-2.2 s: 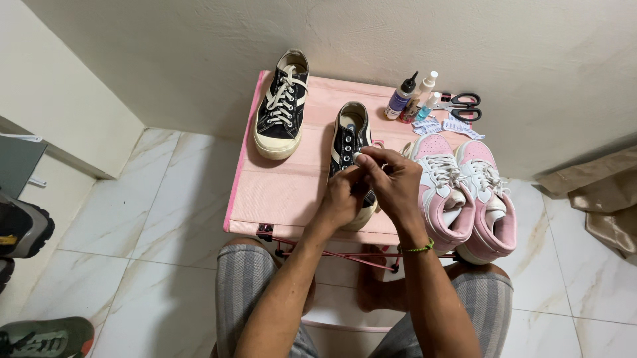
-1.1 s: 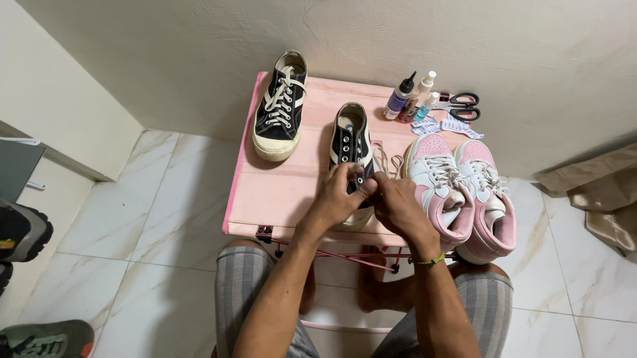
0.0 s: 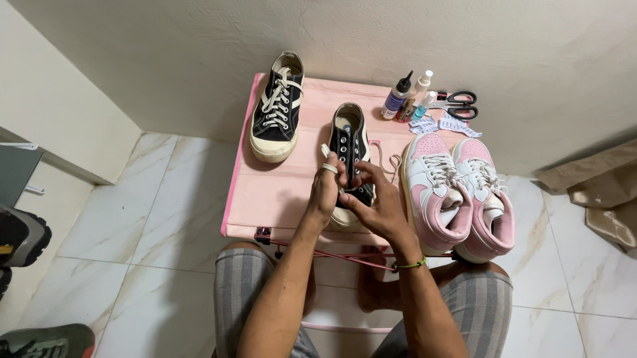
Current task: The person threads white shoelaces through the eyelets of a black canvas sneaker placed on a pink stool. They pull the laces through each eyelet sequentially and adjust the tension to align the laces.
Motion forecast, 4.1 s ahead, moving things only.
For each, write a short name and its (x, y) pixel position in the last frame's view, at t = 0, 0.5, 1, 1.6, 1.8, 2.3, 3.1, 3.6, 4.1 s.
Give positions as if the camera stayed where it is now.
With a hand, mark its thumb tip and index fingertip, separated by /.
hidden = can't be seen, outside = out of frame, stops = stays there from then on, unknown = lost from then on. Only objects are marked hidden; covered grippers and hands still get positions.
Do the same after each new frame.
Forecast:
white shoelace: (330, 167) (364, 179) (333, 185) (364, 178) (353, 164) (352, 164) (363, 175) (349, 168) (344, 162)
left hand: (332, 154)/(345, 171) (366, 190)/(363, 194) (329, 150)/(336, 163) (365, 191)/(364, 155) (360, 165)/(366, 170) (368, 157)/(379, 167) (387, 192)/(372, 177) (368, 163)/(368, 170) (357, 159)/(362, 153)
right hand: (342, 196)/(357, 164) (368, 168)/(371, 160) (357, 206)/(356, 203) (364, 180)/(366, 163) (370, 184)/(376, 147) (364, 168)/(367, 156) (364, 183)/(369, 176) (364, 180)/(379, 158) (351, 189)/(348, 182)

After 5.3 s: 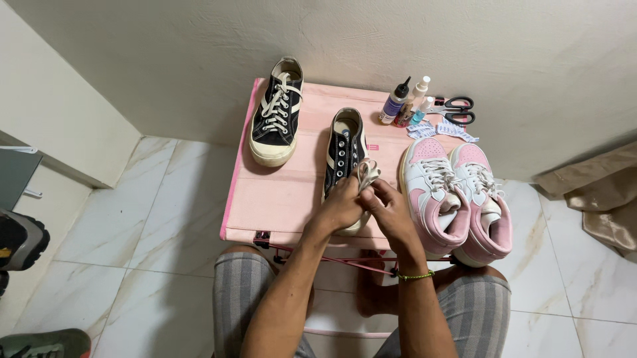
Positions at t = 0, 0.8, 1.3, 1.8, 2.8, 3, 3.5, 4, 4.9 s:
white shoelace: (366, 175) (374, 182) (367, 182) (367, 184) (371, 174) (343, 167) (335, 171) (341, 166) (387, 160)
left hand: (376, 195)/(369, 174) (385, 201)/(377, 175) (369, 190)/(370, 189) (371, 202)/(371, 192) (364, 198)/(360, 206) (343, 184)/(349, 188) (343, 183)/(341, 191) (337, 187)/(336, 178) (372, 203)/(369, 191)
right hand: (359, 190)/(358, 176) (378, 172)/(374, 176) (371, 186)/(357, 187) (382, 171)/(376, 183) (370, 173)/(365, 180) (381, 178)/(396, 174) (356, 203)/(373, 195) (358, 186)/(361, 170) (385, 158)/(377, 155)

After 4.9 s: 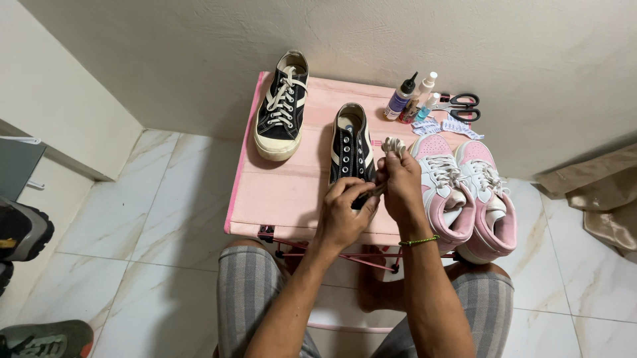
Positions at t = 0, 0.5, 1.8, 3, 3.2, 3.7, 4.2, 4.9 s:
black canvas sneaker: (351, 162) (353, 164) (347, 157) (320, 103) (314, 101) (318, 107) (318, 107) hidden
black canvas sneaker with laces: (282, 107) (282, 107) (282, 107) (282, 107) (282, 107) (277, 104) (283, 104) (316, 101)
white shoelace: (391, 155) (387, 146) (375, 158) stops
white shoelace: (283, 100) (283, 100) (283, 100) (283, 100) (283, 100) (283, 100) (283, 100) (331, 83)
left hand: (376, 198)/(374, 186) (380, 223)/(364, 193) (322, 217)/(320, 172) (310, 194)/(307, 168) (307, 194)/(303, 168) (292, 195)/(287, 169) (283, 194)/(274, 167) (314, 187)/(304, 166)
right hand: (389, 153)/(382, 150) (386, 155)/(391, 139) (325, 206)/(364, 166) (300, 144)/(331, 118) (299, 111)/(320, 90) (244, 107)/(281, 68) (246, 117)/(270, 85) (287, 127)/(307, 81)

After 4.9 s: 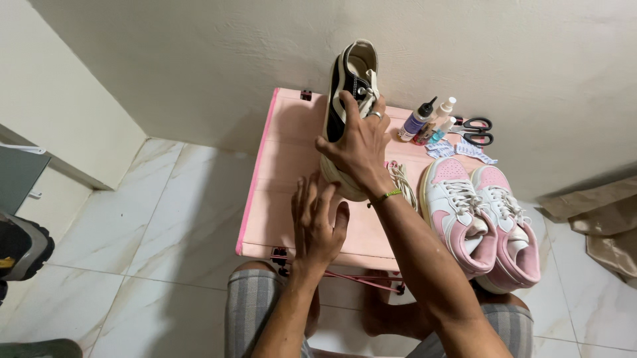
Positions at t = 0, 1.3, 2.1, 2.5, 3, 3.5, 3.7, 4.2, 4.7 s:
black canvas sneaker: hidden (357, 114) (336, 105) (313, 112) (315, 123) stops
black canvas sneaker with laces: (351, 114) (396, 198) (396, 199) (391, 198) (377, 197) stops
white shoelace: (369, 97) (414, 185) (415, 185) (413, 184) (380, 196) (383, 191) stops
left hand: (345, 206)/(336, 183) (394, 143)/(379, 115) (364, 131)/(344, 95) (339, 137)/(318, 105) (375, 151)/(380, 131) (381, 178)/(382, 175) (391, 192)/(386, 167) (386, 179)/(384, 180) (380, 181)/(384, 173)
right hand: (320, 141)/(345, 94) (367, 213)/(391, 180) (366, 220)/(394, 179) (361, 217)/(390, 175) (381, 191)/(390, 170) (391, 177)/(390, 168) (397, 180)/(390, 162) (402, 181)/(398, 180) (390, 185)/(395, 168)

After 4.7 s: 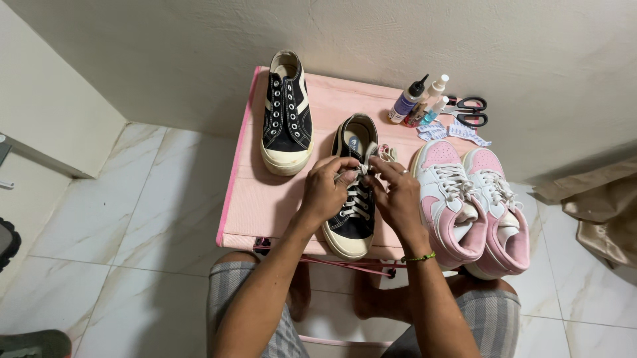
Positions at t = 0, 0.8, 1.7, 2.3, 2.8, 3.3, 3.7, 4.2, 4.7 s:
right hand: (365, 177)/(368, 158) (369, 171)/(367, 172) (370, 170)/(373, 174) (368, 171)/(368, 174) (370, 175)/(363, 167) (365, 169)/(358, 164) (364, 171)/(363, 168) stops

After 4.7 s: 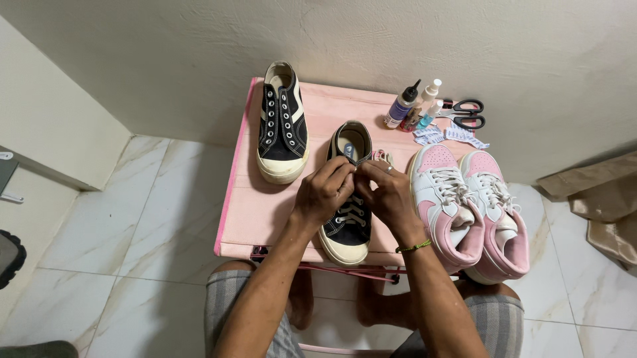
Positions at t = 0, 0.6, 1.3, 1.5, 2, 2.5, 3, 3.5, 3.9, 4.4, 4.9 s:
white shoelace: (352, 199) (351, 198) (352, 194) (353, 190) (352, 194) (351, 193) (353, 192) (352, 191) (351, 185) stops
left hand: (349, 172)/(353, 168) (350, 170)/(354, 165) (347, 174)/(355, 165) (351, 173)/(356, 168) (348, 173)/(357, 167) (345, 173)/(355, 165) (350, 173)/(356, 164) (352, 170)/(355, 166) (346, 181)/(347, 160) (353, 171)/(351, 168) (328, 160)/(331, 159)
right hand: (356, 174)/(355, 175) (357, 170)/(356, 173) (356, 171)/(354, 173) (357, 173)/(358, 174) (359, 173)/(357, 173) (356, 171)/(356, 172) (356, 173)/(356, 170) (360, 174)/(360, 175) (364, 170)/(365, 167) (362, 183)/(374, 166) (382, 174)/(376, 171)

